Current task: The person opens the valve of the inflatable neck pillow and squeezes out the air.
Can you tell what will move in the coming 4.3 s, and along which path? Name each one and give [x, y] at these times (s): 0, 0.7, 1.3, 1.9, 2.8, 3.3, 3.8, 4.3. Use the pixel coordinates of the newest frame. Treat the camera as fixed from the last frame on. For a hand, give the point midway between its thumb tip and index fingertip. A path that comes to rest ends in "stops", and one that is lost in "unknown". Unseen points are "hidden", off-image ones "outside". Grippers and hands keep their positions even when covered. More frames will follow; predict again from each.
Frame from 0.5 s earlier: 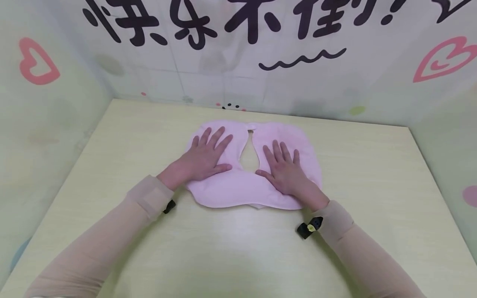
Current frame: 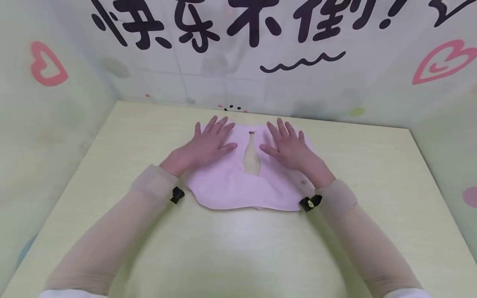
left hand: [228, 135] [236, 140] [236, 139] [242, 182] [241, 187] [223, 166] [223, 181] unknown
right hand: [257, 137] [245, 147] [247, 147] [248, 178] [249, 180] [259, 169] unknown

